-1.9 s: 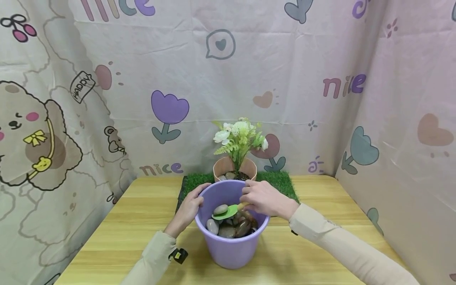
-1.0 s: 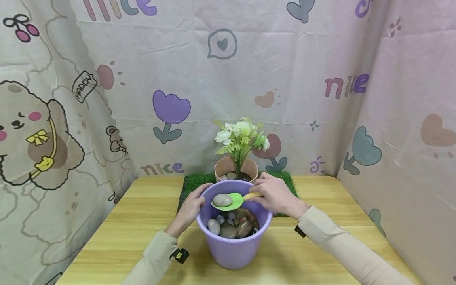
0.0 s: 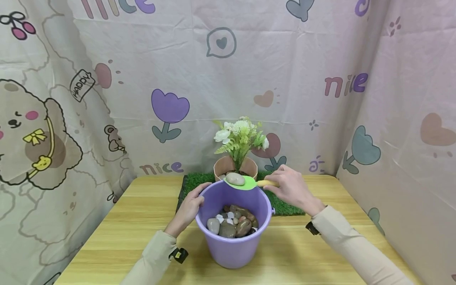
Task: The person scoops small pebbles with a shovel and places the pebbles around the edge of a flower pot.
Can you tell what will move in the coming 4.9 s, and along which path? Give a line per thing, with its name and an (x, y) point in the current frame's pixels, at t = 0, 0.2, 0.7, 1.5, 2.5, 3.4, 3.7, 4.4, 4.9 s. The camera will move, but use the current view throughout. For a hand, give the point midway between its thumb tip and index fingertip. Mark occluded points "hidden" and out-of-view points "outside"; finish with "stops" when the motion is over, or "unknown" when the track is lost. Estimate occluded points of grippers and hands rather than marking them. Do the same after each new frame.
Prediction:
small green shovel with wooden handle: (250, 183) (253, 179) (256, 173) (255, 171) (258, 168) (248, 165) (247, 164) (246, 163) (248, 167)
pale beige oval pebble: (235, 179) (239, 174) (244, 169) (246, 164) (244, 177) stops
right hand: (260, 186) (262, 182) (263, 176) (261, 175) (263, 172) (252, 163) (252, 160) (251, 160) (253, 164)

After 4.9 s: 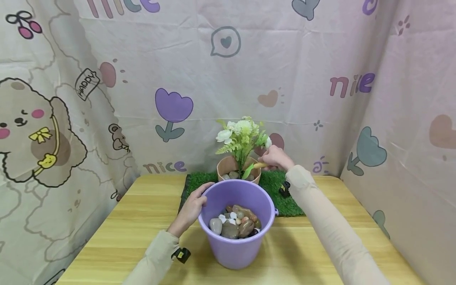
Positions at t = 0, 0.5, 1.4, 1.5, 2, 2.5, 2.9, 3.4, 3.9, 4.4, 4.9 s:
small green shovel with wooden handle: (251, 168) (250, 167) (256, 170) (256, 170) (263, 166) (262, 170) (255, 178) (248, 195) (240, 217) (236, 227) (230, 222)
right hand: (256, 164) (256, 163) (263, 175) (263, 174) (273, 171) (272, 176) (267, 183) (259, 199) (248, 216) (241, 225) (236, 221)

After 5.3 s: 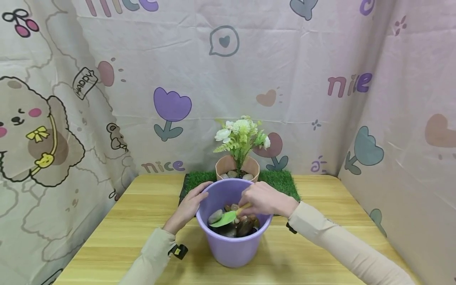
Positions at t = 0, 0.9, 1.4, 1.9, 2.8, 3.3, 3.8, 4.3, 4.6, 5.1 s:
small green shovel with wooden handle: (229, 217) (234, 205) (234, 203) (234, 203) (246, 186) (248, 172) (244, 172) (241, 176) stops
gray rounded pebble: (216, 216) (217, 205) (216, 203) (214, 202) (227, 182) (235, 168) (232, 171) (230, 174) (225, 177) (225, 177)
right hand: (236, 216) (242, 204) (243, 202) (243, 203) (257, 189) (257, 176) (250, 175) (244, 179) stops

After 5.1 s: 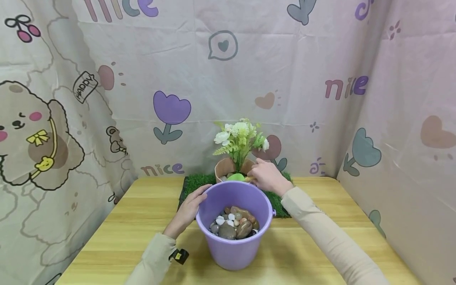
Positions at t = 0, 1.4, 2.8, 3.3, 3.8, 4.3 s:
small green shovel with wooden handle: (240, 178) (244, 182) (239, 217) (236, 227) (232, 223) (231, 216)
large gray-brown pebble: (227, 231) (227, 231) (222, 232) (216, 230) (214, 228) (212, 221)
right hand: (246, 181) (254, 189) (248, 215) (241, 224) (238, 220) (237, 214)

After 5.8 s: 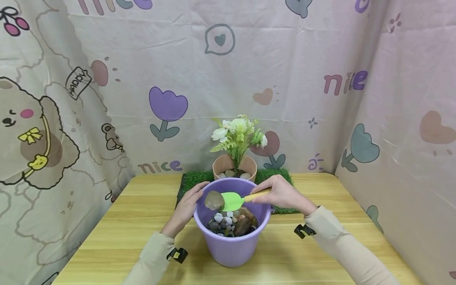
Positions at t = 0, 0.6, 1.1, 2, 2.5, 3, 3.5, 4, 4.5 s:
small green shovel with wooden handle: (236, 201) (244, 197) (250, 189) (250, 171) (246, 172) (247, 173) (248, 170) (249, 168) (249, 162)
large gray-brown pebble: (214, 200) (223, 195) (230, 187) (237, 169) (235, 173) (234, 175) hidden hidden hidden
right hand: (246, 201) (255, 197) (262, 191) (260, 172) (253, 171) (253, 170) (255, 167) (257, 166) (260, 162)

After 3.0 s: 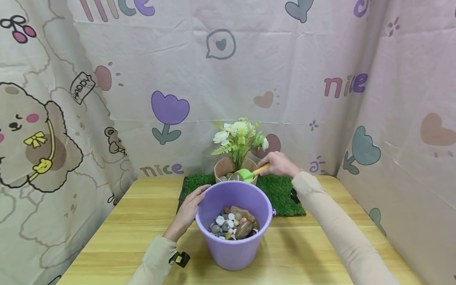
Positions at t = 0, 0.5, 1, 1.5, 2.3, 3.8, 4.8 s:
small green shovel with wooden handle: (248, 175) (249, 172) (250, 170) (250, 165) (253, 167) (252, 221) (248, 221)
glossy reddish-brown oblong pebble: (244, 230) (244, 230) (244, 230) (244, 230) (244, 230) (243, 231) (230, 231)
right hand: (254, 172) (256, 169) (258, 168) (261, 164) (263, 171) (262, 211) (254, 216)

